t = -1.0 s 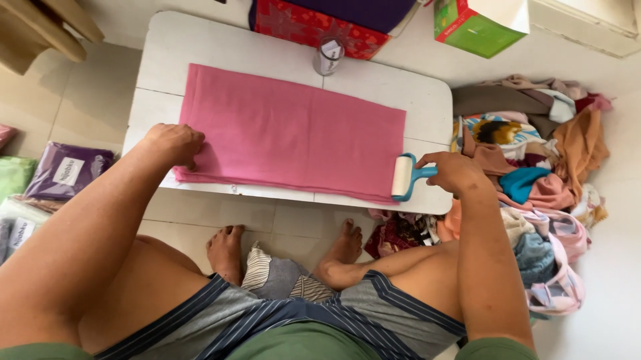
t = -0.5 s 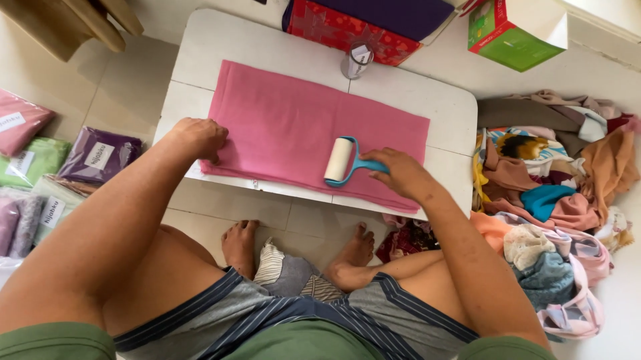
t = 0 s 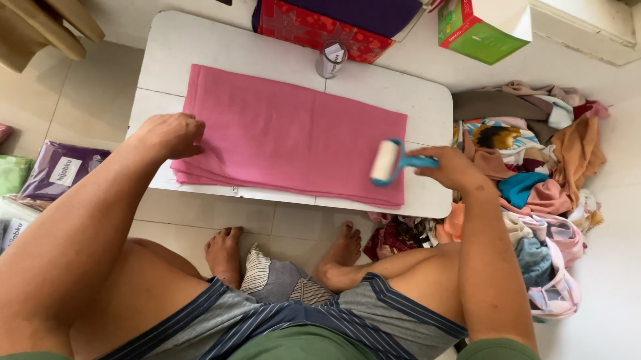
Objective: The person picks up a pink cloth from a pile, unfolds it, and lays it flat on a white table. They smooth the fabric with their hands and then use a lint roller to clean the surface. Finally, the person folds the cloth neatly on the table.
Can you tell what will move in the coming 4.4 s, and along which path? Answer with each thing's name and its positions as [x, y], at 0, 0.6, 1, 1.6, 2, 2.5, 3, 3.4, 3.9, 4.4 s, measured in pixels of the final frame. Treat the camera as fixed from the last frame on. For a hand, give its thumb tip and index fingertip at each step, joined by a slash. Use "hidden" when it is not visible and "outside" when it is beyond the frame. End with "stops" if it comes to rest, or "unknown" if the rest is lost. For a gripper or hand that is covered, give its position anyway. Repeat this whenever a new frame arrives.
blue-handled lint roller: [390, 163] [339, 143] [353, 124] [353, 123] [394, 136] [356, 125] [254, 91] [232, 85] [237, 94] [310, 121]
left hand: [198, 149]/[196, 138] [181, 157]/[191, 152] [198, 143]/[203, 119] [202, 174]/[223, 125] [202, 164]/[209, 120] [202, 146]/[192, 105] [200, 131]/[188, 102] [187, 117]/[172, 96] [185, 125]/[187, 85] [183, 134]/[197, 94]
right hand: [418, 174]/[409, 158] [362, 146]/[348, 133] [377, 133]/[365, 118] [380, 130]/[366, 117] [418, 141]/[407, 128] [386, 135]/[373, 121] [279, 92]/[263, 79] [260, 85]/[242, 71] [266, 100]/[250, 85] [339, 125]/[326, 113]

